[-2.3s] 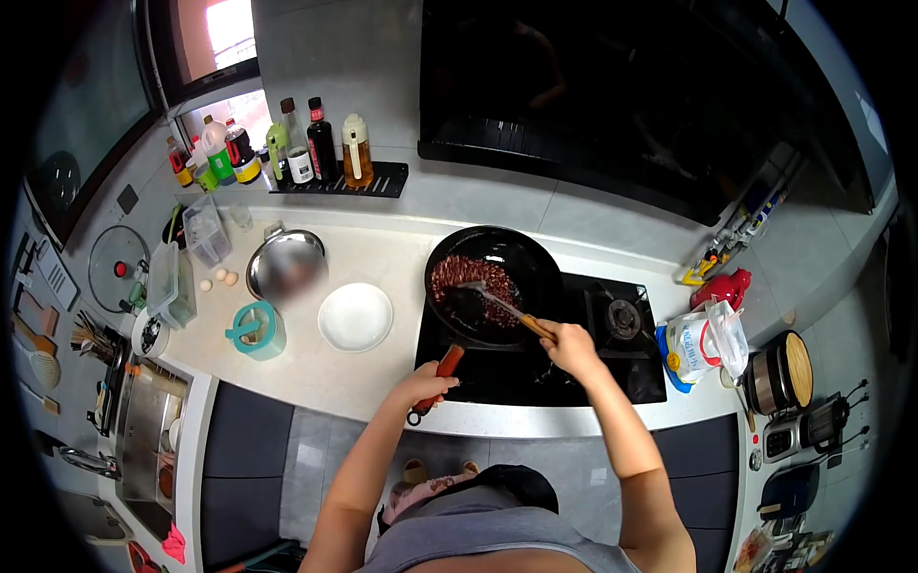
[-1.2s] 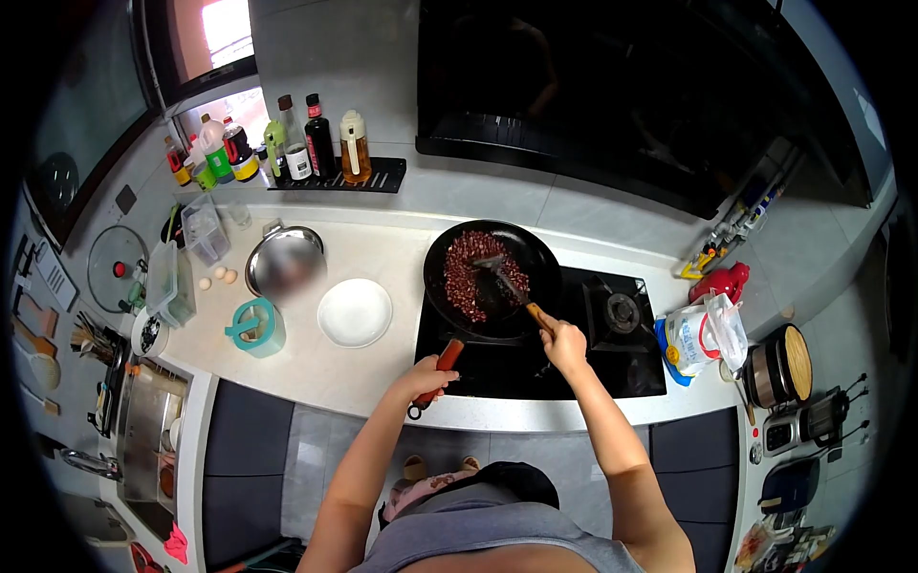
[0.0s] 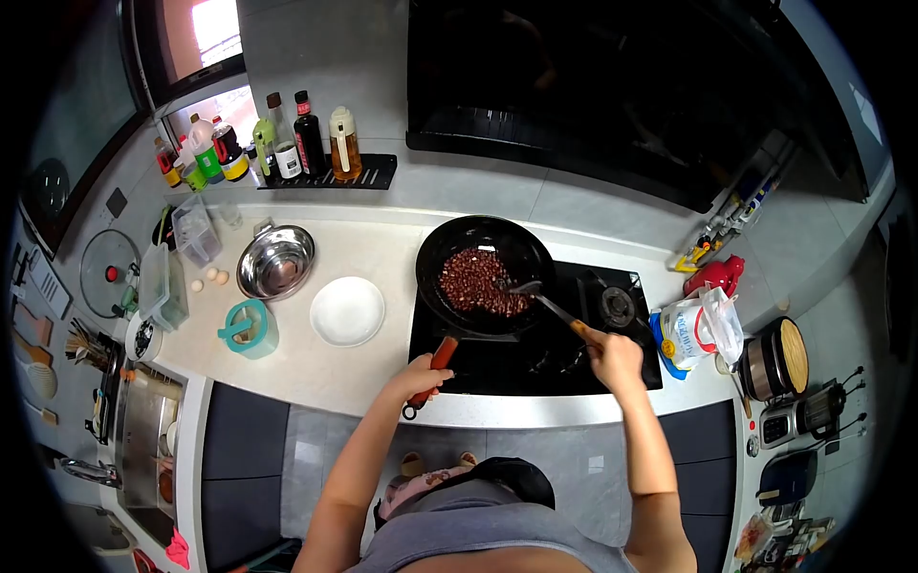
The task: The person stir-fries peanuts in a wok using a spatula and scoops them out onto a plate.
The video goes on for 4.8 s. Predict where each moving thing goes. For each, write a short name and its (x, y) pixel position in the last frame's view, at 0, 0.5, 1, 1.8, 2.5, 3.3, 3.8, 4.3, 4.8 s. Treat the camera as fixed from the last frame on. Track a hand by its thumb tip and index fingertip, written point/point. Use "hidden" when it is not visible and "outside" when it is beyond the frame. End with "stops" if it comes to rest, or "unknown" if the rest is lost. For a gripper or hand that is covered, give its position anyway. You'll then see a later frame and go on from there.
metal spatula with wooden handle: (556, 309) (524, 287) (523, 322) (541, 297) (532, 283) (527, 275) (544, 299) (511, 288) (511, 321)
right hand: (595, 350)/(588, 329) (555, 324)/(555, 304) (567, 360)/(563, 340) (570, 340)/(566, 319) (571, 320)/(571, 302) (560, 315)/(564, 301) (583, 305)/(582, 317) (560, 324)/(565, 317) (564, 352)/(558, 333)

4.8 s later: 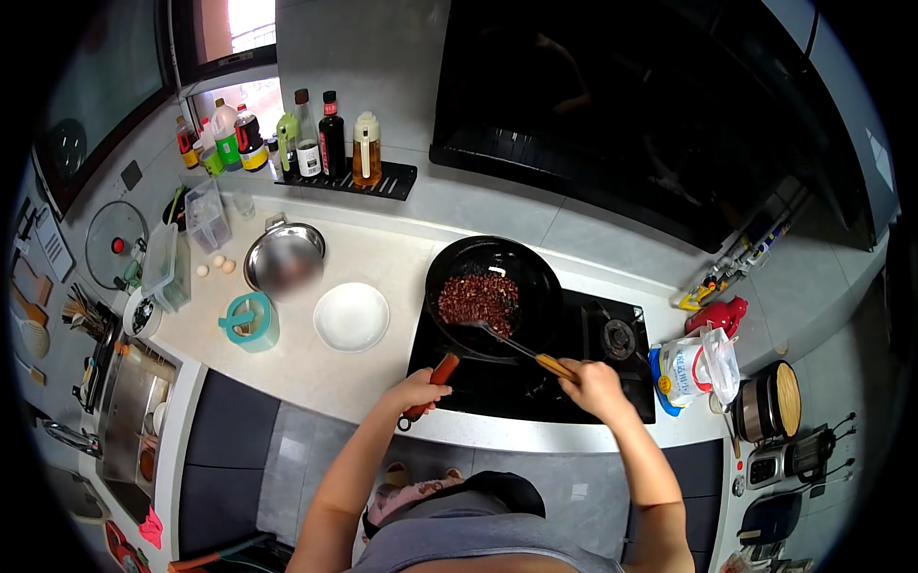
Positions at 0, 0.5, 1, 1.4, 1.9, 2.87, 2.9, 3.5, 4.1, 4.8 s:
metal spatula with wooden handle: (516, 345) (559, 333) (528, 304) (568, 317) (518, 331) (553, 345) (547, 346) (531, 315) (561, 310) (555, 368)
right hand: (565, 381)/(562, 362) (600, 376)/(599, 356) (557, 348)/(560, 333) (610, 332)/(606, 343) (544, 348)/(539, 364) (597, 351)/(600, 370) (591, 352)/(594, 372) (562, 355)/(557, 370) (586, 351)/(591, 352) (597, 400)/(594, 381)

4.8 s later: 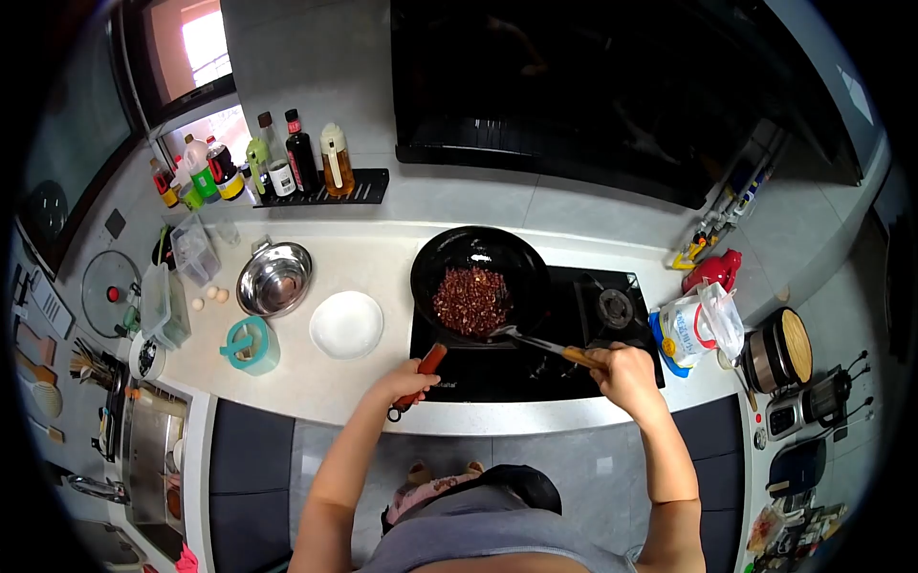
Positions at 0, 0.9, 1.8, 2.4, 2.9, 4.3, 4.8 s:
metal spatula with wooden handle: (545, 345) (554, 339) (547, 308) (545, 337) (498, 288) (494, 306) (532, 342)
right hand: (593, 371)/(587, 353) (609, 370)/(592, 352) (589, 340)/(581, 328) (606, 373)/(593, 355) (536, 330)/(527, 311) (540, 340)/(529, 319) (582, 373)/(567, 352)

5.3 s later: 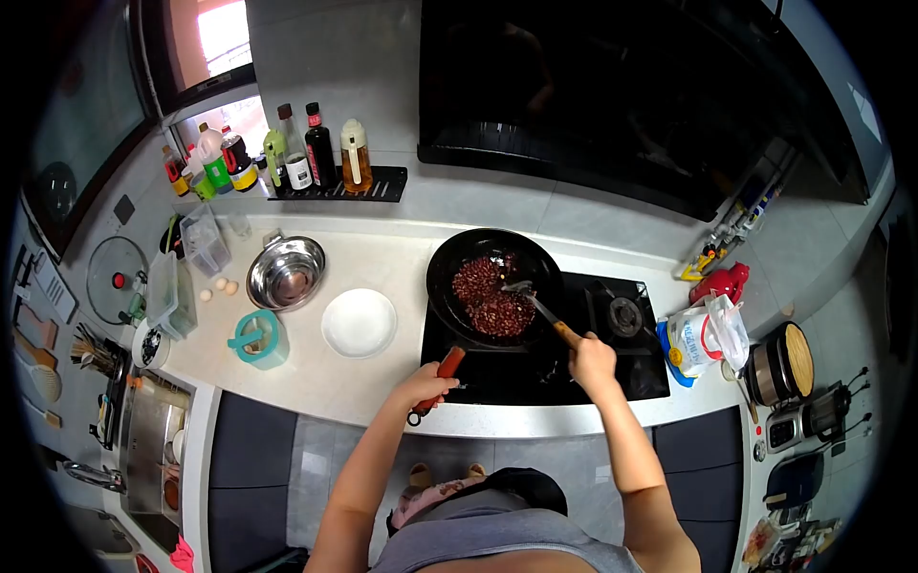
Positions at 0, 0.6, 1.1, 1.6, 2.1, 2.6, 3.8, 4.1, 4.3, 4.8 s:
metal spatula with wooden handle: (544, 311) (510, 295) (539, 344) (543, 322) (513, 300) (575, 337) (515, 292) (577, 315) (562, 328) (517, 319)
right hand: (577, 353)/(567, 333) (544, 338)/(534, 315) (590, 380)/(578, 358) (581, 368)/(570, 340) (542, 345)/(532, 318) (633, 374)/(620, 353) (564, 322)/(561, 315) (630, 328)/(628, 332) (620, 323)/(622, 333) (543, 339)/(544, 357)

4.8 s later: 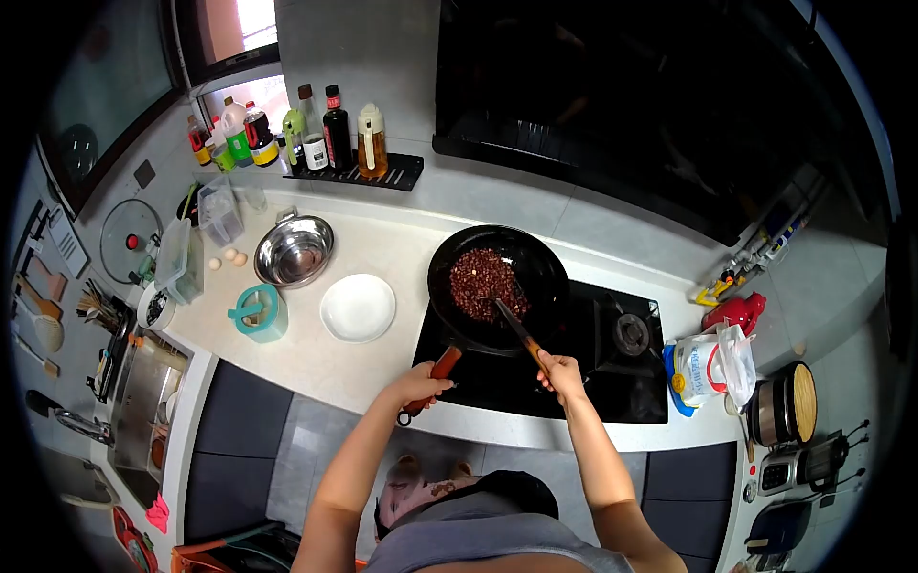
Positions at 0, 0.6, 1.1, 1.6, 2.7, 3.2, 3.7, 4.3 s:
metal spatula with wooden handle: (515, 324) (501, 323) (482, 337) (464, 335) (471, 347) (448, 332) (451, 330) (547, 324)
white plate: (357, 308) (356, 306) (354, 307) (341, 298) (363, 300) (384, 291) (390, 301) (393, 298)
left hand: (453, 384)/(444, 376) (357, 342)/(364, 348) (344, 335)/(342, 320) (332, 332)/(326, 320) (350, 335)/(343, 323) (371, 324)/(365, 312) (376, 330)/(373, 321) (374, 331)/(369, 320)
right hand: (540, 348)/(538, 367) (524, 375)/(520, 392) (497, 394)/(492, 408) (485, 395)/(481, 411) (496, 396)/(492, 414) (489, 401)/(485, 414) (478, 408)/(492, 402) (566, 375)/(567, 384)

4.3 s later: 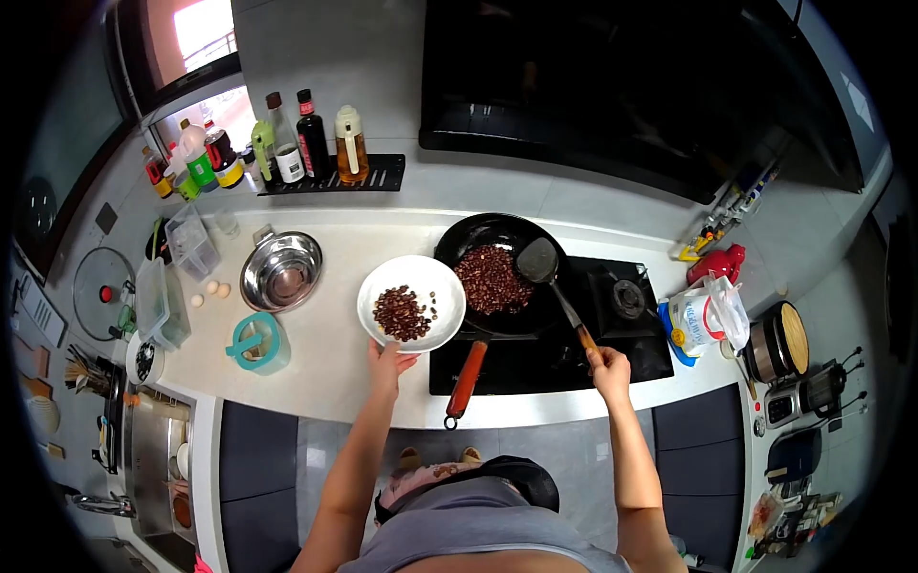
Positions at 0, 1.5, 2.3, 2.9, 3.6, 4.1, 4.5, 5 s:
metal spatula with wooden handle: (564, 304) (521, 305) (501, 335) (509, 337) (485, 341) (541, 304) (547, 289) (550, 298)
white plate: (412, 304) (384, 315) (384, 321) (389, 320) (415, 311) (408, 309) (397, 313) (392, 312)
left hand: (395, 342)/(386, 331) (373, 353)/(365, 346) (372, 360)/(365, 351) (377, 358)/(370, 349) (400, 344)/(392, 336) (392, 345)/(384, 337) (383, 349)/(376, 340) (378, 351)/(372, 342)
right hand: (591, 348)/(592, 357) (553, 334)/(555, 349) (531, 388)/(530, 395) (546, 380)/(545, 397) (530, 404)/(538, 395) (586, 346)/(580, 359) (580, 319)/(578, 321) (594, 313)/(593, 323)

